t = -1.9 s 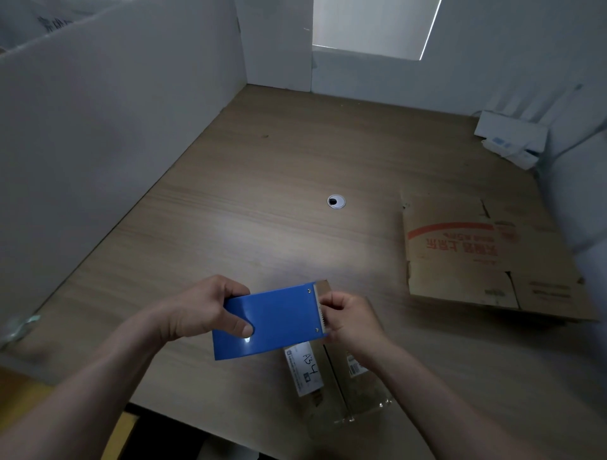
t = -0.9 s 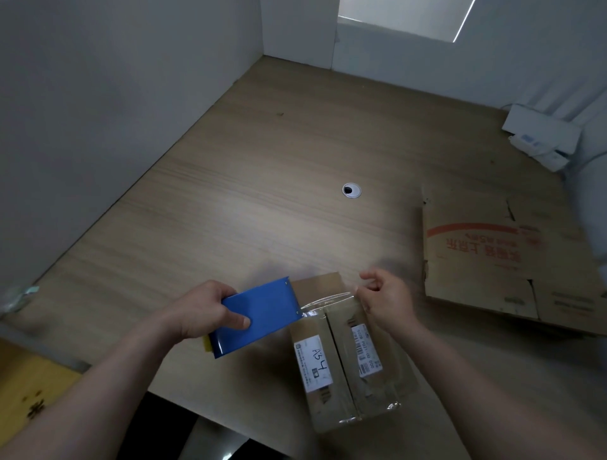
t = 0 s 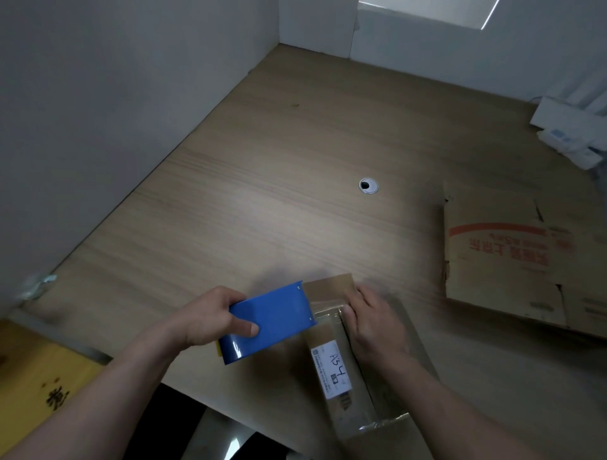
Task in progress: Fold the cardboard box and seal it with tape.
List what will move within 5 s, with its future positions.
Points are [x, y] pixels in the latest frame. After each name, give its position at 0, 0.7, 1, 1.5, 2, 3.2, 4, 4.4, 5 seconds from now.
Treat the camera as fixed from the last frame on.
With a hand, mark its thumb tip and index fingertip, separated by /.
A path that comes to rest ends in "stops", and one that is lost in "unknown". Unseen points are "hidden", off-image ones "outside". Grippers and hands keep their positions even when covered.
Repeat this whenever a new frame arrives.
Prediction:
blue tape dispenser: [268, 321] [267, 328] [275, 310] [241, 298] [237, 305] stops
small cardboard box with white labels: [357, 365] [352, 366] [354, 366] [354, 364] [352, 367] [359, 367] [360, 374] [363, 387] [367, 384]
left hand: [258, 333]/[252, 325] [269, 325]/[257, 313] [267, 321]/[259, 309] [236, 340]/[229, 328] [343, 320]/[340, 305] [357, 302]/[349, 307] [324, 356]/[303, 330] [332, 341]/[305, 304] [349, 342]/[337, 302]
right hand: [347, 302]/[341, 290] [346, 304]/[342, 298] [351, 306]/[348, 301] [363, 310]/[367, 297] [363, 311]/[366, 316] [376, 302]/[371, 320] [426, 344]/[402, 354] [412, 396]/[403, 418] [399, 368]/[416, 345]

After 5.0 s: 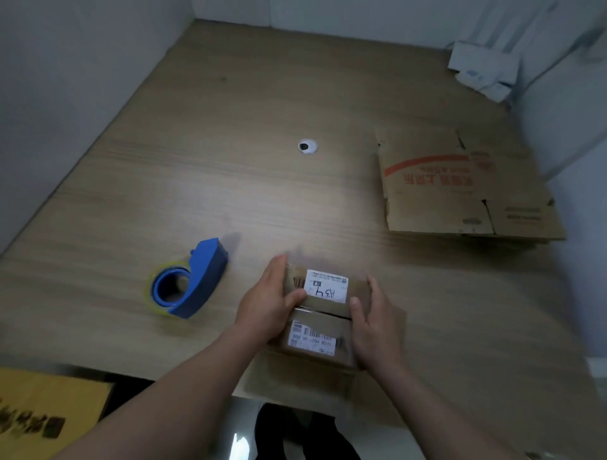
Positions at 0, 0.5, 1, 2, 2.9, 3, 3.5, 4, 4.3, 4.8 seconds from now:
small cardboard box with white labels: [322, 318] [331, 322] [334, 325] [312, 307] [328, 323] [327, 325] [319, 334] [328, 333] [253, 378] outside
left hand: [304, 287]/[286, 253] [299, 282]/[290, 280] [267, 282]/[272, 281] [296, 267]/[289, 284] [276, 332]/[284, 335] [269, 333]/[279, 345] [271, 338]/[283, 341] [289, 385]/[280, 334] outside/[162, 412] unknown
right hand: [354, 300]/[368, 277] [328, 269]/[331, 248] [319, 257]/[330, 276] [347, 275]/[333, 297] [347, 336]/[355, 334] [334, 357]/[361, 334] [317, 390]/[383, 335] [385, 356]/[375, 329] [310, 402]/[286, 355] outside

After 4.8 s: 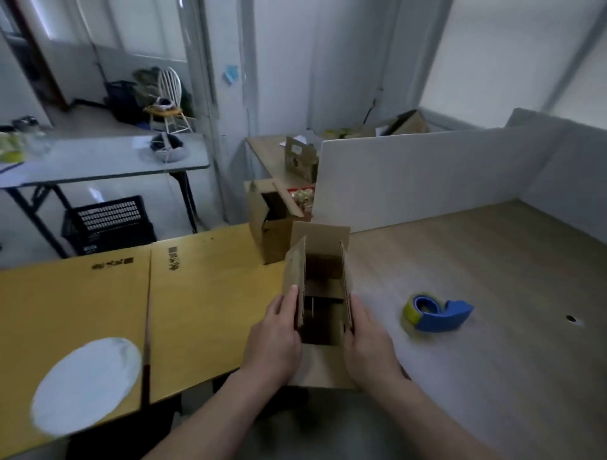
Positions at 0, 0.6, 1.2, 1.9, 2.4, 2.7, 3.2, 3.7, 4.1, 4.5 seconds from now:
small cardboard box with white labels: [319, 299] [200, 271] [222, 233] [230, 233] [222, 226] [223, 229] [223, 229] hidden hidden hidden
left hand: [294, 320]/[289, 276] [173, 294]/[163, 256] [214, 248]/[198, 219] [214, 251]/[206, 226] [216, 239]/[202, 218] [220, 237]/[213, 222] [337, 264]/[332, 258] [571, 357]/[559, 338] outside outside
right hand: [347, 322]/[348, 288] [217, 279]/[217, 249] [237, 238]/[239, 222] [241, 240]/[244, 222] [240, 239]/[240, 222] [242, 239]/[246, 226] [355, 275]/[360, 264] outside outside outside

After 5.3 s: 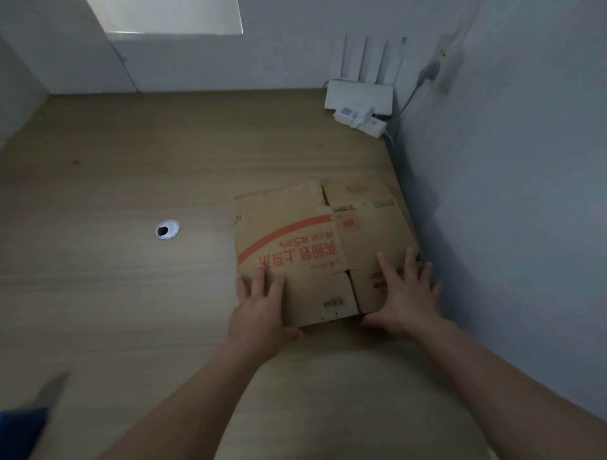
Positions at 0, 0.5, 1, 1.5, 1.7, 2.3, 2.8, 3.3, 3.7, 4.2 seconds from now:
cardboard box with red print: [327, 251] [301, 268] outside outside outside outside outside outside outside outside
left hand: [303, 331]/[280, 274] [243, 295]/[253, 279] outside outside [50, 421]/[35, 367] outside outside outside outside/[87, 453] outside
right hand: [357, 319]/[383, 250] [352, 318]/[388, 256] [299, 358]/[367, 319] [316, 391]/[335, 440] [371, 379]/[398, 435] outside outside/[276, 439] outside outside/[324, 414] outside/[292, 408]

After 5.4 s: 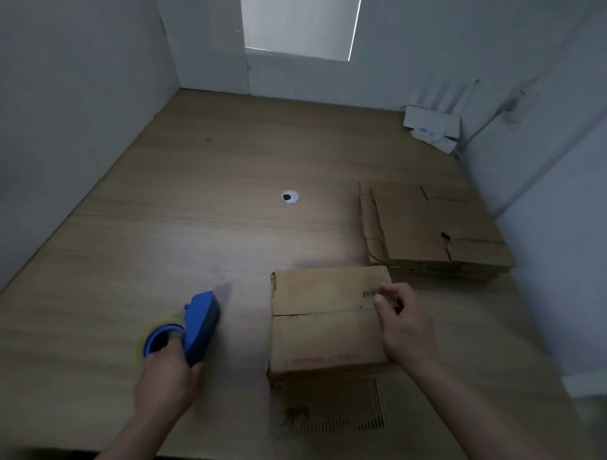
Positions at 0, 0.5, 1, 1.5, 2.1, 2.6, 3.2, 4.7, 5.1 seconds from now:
blue tape dispenser: [185, 330] [268, 276] [382, 317] [376, 314] [399, 294] [431, 299] [447, 307] [381, 302] [378, 306]
cardboard box with red print: [330, 330] [370, 340] [441, 360] [413, 348] stops
left hand: [200, 366]/[179, 346] [243, 312]/[235, 299] [313, 342]/[311, 328] [322, 345]/[314, 332] [342, 306]/[315, 307] [363, 304]/[331, 306] [370, 309]/[335, 311] [338, 282]/[318, 296] [339, 284]/[320, 295]
right hand: [377, 296]/[378, 288] [385, 293]/[382, 289] [393, 292]/[387, 279] [373, 296]/[358, 254] [387, 289]/[383, 297] [417, 294]/[410, 301] [418, 290]/[410, 297] [399, 313]/[392, 320] [402, 301]/[401, 293]

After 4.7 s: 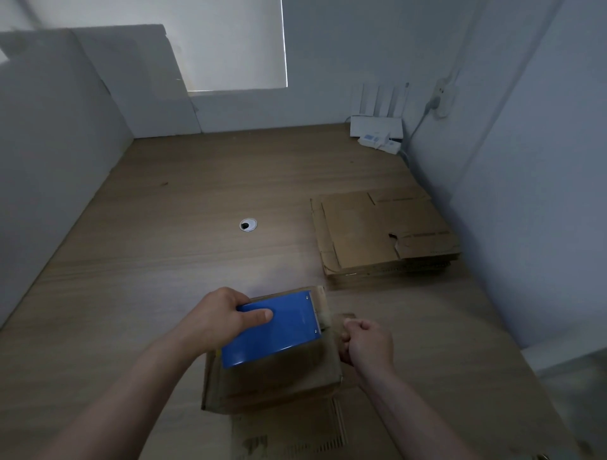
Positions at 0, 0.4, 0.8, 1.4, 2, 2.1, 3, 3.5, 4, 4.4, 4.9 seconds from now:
blue tape dispenser: [271, 328] [271, 329] [262, 332] [220, 347] [217, 349] [206, 353] [127, 408] [106, 415] [160, 396] [177, 391] [195, 311]
cardboard box with red print: [277, 365] [277, 365] [255, 388] [217, 400] [203, 393] [204, 387] [198, 387] [204, 385] [207, 385] [217, 384] [216, 374]
left hand: [272, 307]/[256, 324] [273, 309]/[259, 322] [262, 313]/[246, 331] [216, 327]/[200, 350] [217, 326]/[205, 346] [211, 329]/[196, 349] [129, 388]/[127, 397] [93, 401]/[108, 405] [167, 367]/[141, 391] [182, 362]/[161, 370] [187, 309]/[176, 318]
right hand: [347, 323]/[341, 331] [343, 311]/[342, 303] [331, 320]/[326, 345] [326, 321]/[324, 347] [305, 314]/[311, 338] [305, 315]/[310, 339] [309, 315]/[312, 335] [311, 314]/[316, 340] [312, 313]/[316, 334] [310, 315]/[319, 322] [321, 334]/[348, 288]

